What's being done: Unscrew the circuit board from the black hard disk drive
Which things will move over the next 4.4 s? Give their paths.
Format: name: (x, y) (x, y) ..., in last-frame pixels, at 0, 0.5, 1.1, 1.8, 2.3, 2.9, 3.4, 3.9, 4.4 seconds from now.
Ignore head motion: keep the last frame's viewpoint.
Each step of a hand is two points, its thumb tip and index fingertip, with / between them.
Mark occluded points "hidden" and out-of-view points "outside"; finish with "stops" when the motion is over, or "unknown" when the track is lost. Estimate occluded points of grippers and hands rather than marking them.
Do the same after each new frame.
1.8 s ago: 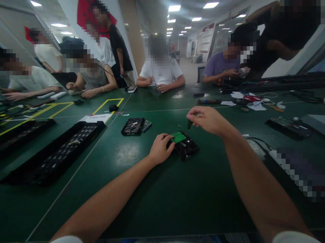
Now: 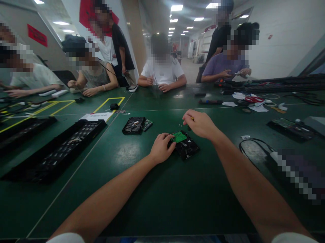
yellow and black screwdriver: (185, 123) (192, 122) hidden hidden hidden hidden hidden (191, 121) (193, 121)
right hand: (186, 116)/(185, 121) (189, 123)/(187, 120) (189, 122)/(190, 119) (187, 119)/(191, 121) (185, 120)/(189, 120) (187, 121)/(188, 121) (186, 122)/(189, 120) (187, 125)/(187, 120) (189, 123)/(186, 118)

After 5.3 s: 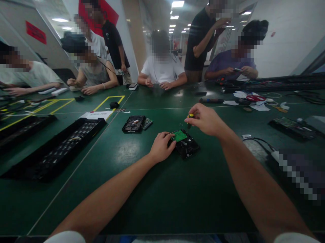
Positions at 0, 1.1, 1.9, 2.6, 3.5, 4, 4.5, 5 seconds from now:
right hand: (186, 119)/(190, 114) (188, 114)/(188, 116) (190, 115)/(190, 114) (190, 115)/(191, 115) (190, 114)/(189, 114) (190, 115)/(191, 115) (190, 113)/(187, 115) (187, 117)/(192, 116)

